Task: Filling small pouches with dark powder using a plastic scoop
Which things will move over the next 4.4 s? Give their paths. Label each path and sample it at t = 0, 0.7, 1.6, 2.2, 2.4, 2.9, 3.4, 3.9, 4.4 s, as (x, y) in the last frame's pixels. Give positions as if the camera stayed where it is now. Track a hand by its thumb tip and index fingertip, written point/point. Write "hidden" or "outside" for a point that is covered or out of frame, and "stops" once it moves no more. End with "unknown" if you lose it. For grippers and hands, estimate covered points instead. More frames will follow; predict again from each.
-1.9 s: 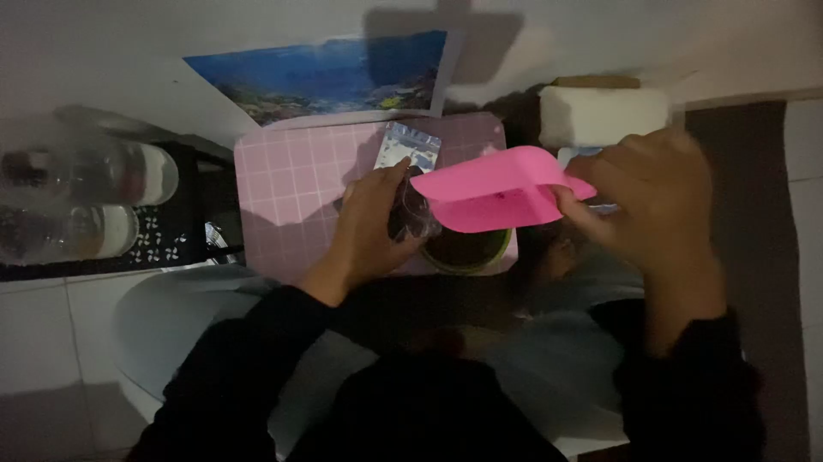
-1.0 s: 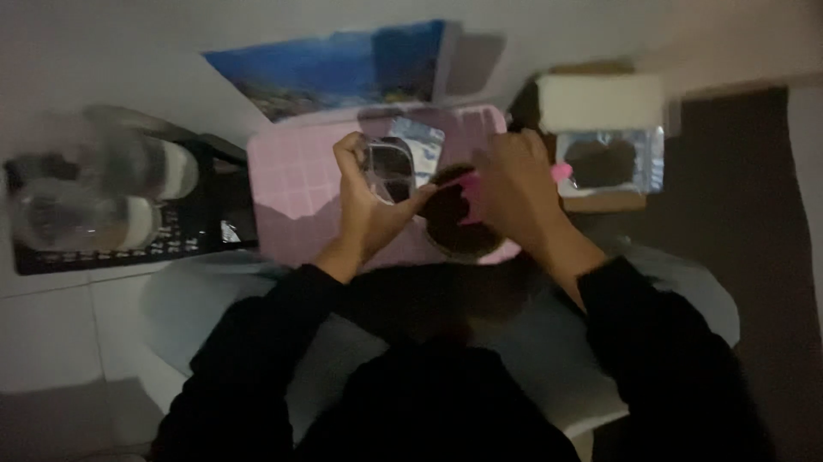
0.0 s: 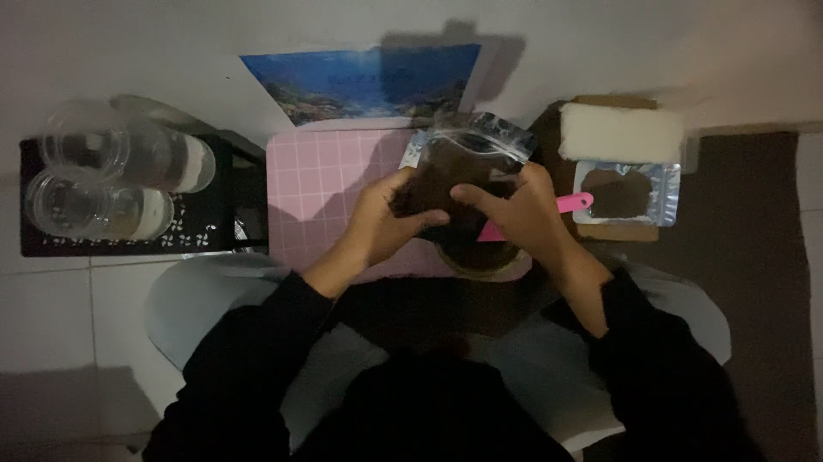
clear zip pouch of dark powder: (465, 173) (457, 174) (447, 162) (460, 164) (457, 162) (459, 175) (447, 177) (421, 192) (406, 189)
left hand: (453, 221)/(440, 185) (429, 198)/(435, 187) (413, 183)/(426, 173) (409, 178)/(432, 173) (400, 175)/(422, 166) (411, 186)/(427, 185) (440, 209)/(430, 180) (449, 207)/(386, 135) (439, 205)/(387, 138)
right hand: (464, 186)/(472, 166) (449, 210)/(463, 182) (477, 176)/(483, 184) (491, 165)/(482, 165) (501, 164)/(485, 167) (461, 196)/(468, 182) (479, 175)/(478, 177) (436, 206)/(445, 210) (505, 172)/(520, 166)

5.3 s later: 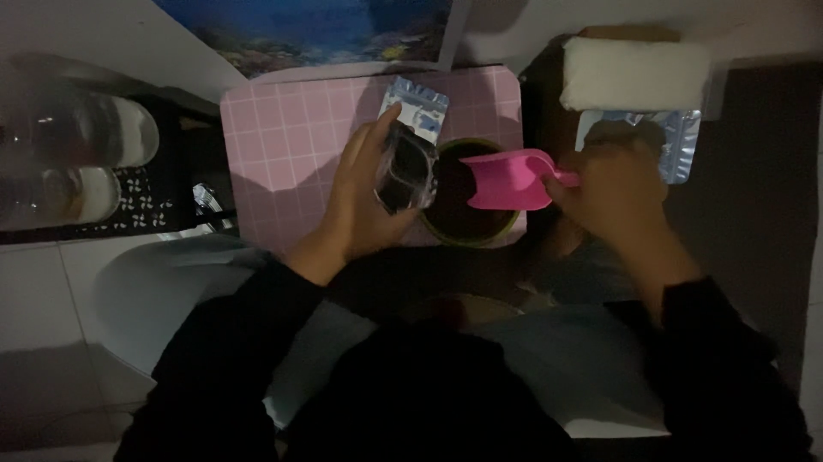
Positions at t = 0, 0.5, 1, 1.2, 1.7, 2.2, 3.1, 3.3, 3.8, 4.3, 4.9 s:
pink plastic scoop: (518, 180) (531, 180) (543, 180) (549, 170) (545, 162) (527, 156) stops
left hand: (428, 190)/(399, 102) (425, 189)/(399, 99) (430, 189)/(403, 105) (423, 197)/(411, 110) (426, 203)/(418, 115) (428, 209)/(412, 112) stops
right hand: (543, 174)/(576, 177) (575, 185)/(580, 182) (590, 180)/(594, 187) (603, 175)/(605, 170) (605, 162)/(616, 145) (590, 149)/(606, 137) (596, 141)/(622, 137) stops

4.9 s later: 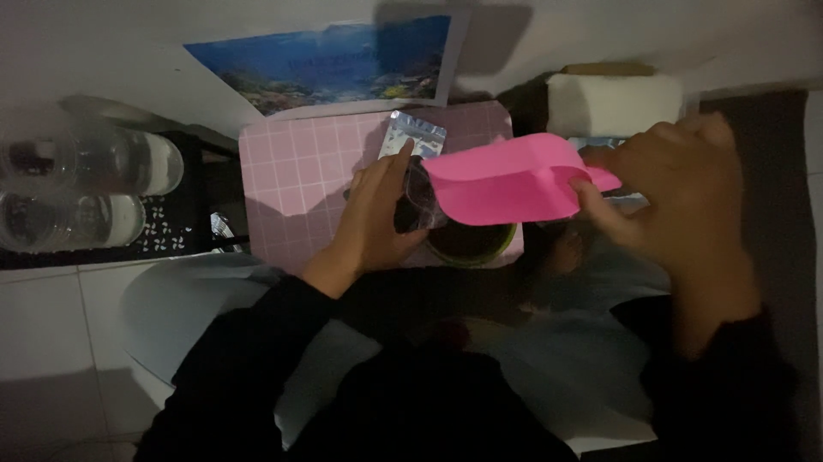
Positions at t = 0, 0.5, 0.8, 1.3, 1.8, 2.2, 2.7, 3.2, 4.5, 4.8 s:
pink plastic scoop: (517, 180) (552, 180) (531, 204) (510, 208) (515, 208) (535, 214) (555, 205) (546, 184) (522, 180) (520, 178)
right hand: (578, 169)/(598, 162) (602, 181)/(619, 170) (565, 204)/(589, 191) (530, 202)/(555, 198) (551, 206)/(566, 204) (578, 215)/(586, 208) (608, 199)/(617, 195) (610, 181)/(629, 175) (583, 166)/(605, 160) (584, 162)/(606, 157)

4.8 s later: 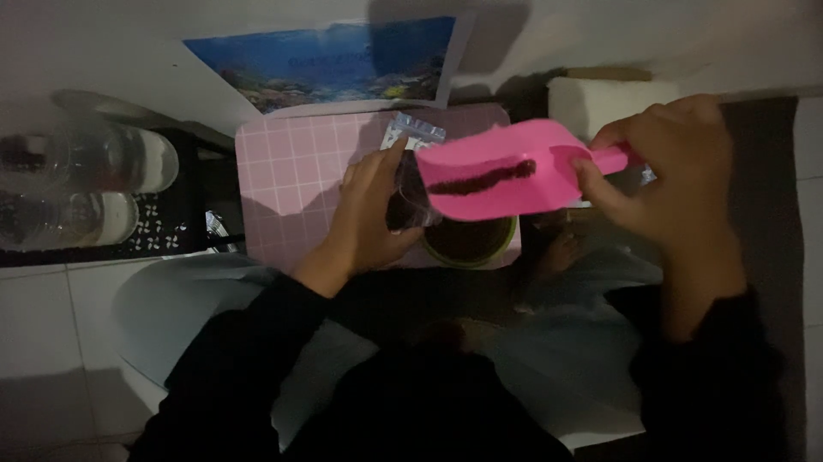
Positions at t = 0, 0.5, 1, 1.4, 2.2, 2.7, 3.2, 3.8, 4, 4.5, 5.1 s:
pink plastic scoop: (514, 171) (514, 171) (515, 173) (514, 171) (518, 178) (542, 186) (508, 206) (510, 208) (522, 210) (532, 208) (544, 198)
left hand: (426, 225)/(405, 138) (425, 223)/(407, 134) (427, 223)/(407, 141) (424, 226)/(406, 140) (426, 226)/(406, 143) (418, 223)/(402, 143) (425, 238)/(407, 155) (425, 234)/(407, 152) (422, 233)/(403, 149) (424, 228)/(401, 145) (426, 234)/(409, 153)
right hand: (577, 154)/(599, 149) (577, 157)/(599, 149) (578, 157)/(605, 152) (578, 156)/(608, 152) (576, 165)/(606, 156) (586, 186)/(608, 172) (538, 202)/(560, 199) (544, 202)/(559, 200) (561, 205)/(572, 201) (573, 201)/(583, 195) (600, 191)/(614, 187)

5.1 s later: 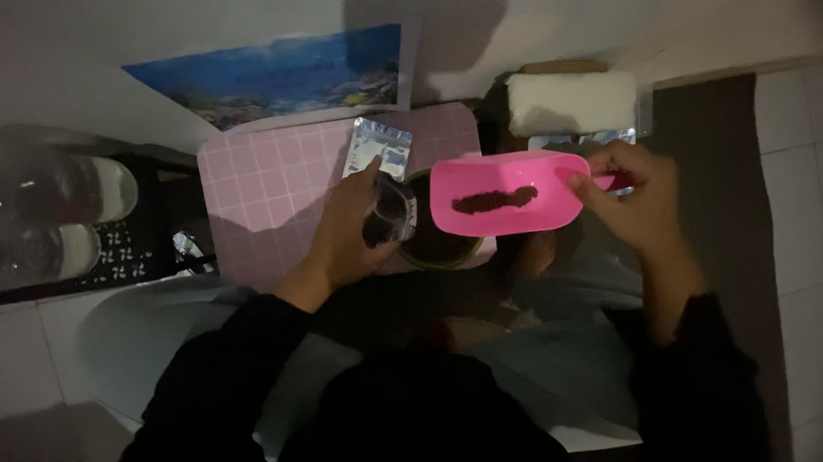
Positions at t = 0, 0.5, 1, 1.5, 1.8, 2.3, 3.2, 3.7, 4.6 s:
pink plastic scoop: (519, 193) (504, 174) (484, 176) (483, 176) (483, 175) (481, 179) (478, 187) (485, 178) (490, 207)
right hand: (574, 183)/(587, 178) (558, 161)/(579, 157) (543, 156)/(564, 149) (544, 158)/(567, 153) (542, 153)/(571, 153) (538, 153)/(570, 157) (535, 170)/(563, 170) (543, 162)/(569, 157) (517, 198)/(542, 197)

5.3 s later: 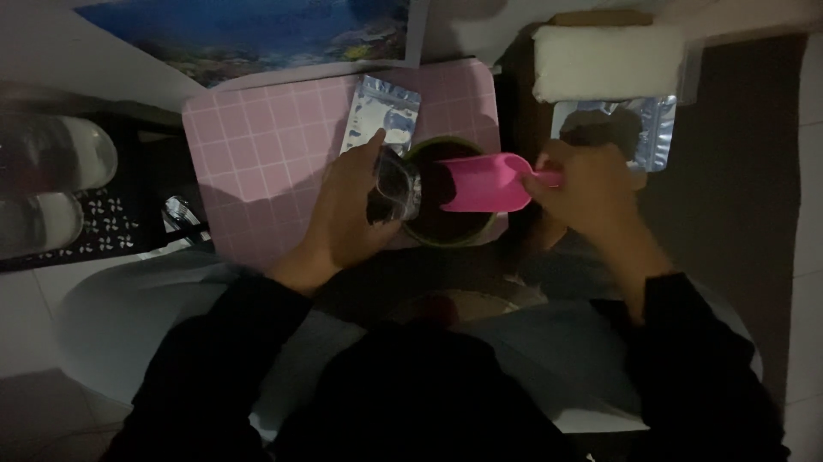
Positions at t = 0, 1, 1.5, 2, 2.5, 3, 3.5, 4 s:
pink plastic scoop: (494, 182) (528, 180) (538, 163) (510, 162) (496, 162) stops
right hand: (526, 172)/(545, 171) (576, 171)/(588, 168) (598, 160)/(616, 157) (571, 152)/(594, 149) (559, 146)/(584, 141) (558, 137)/(592, 134) (565, 138)/(592, 136) (565, 139)/(593, 140)

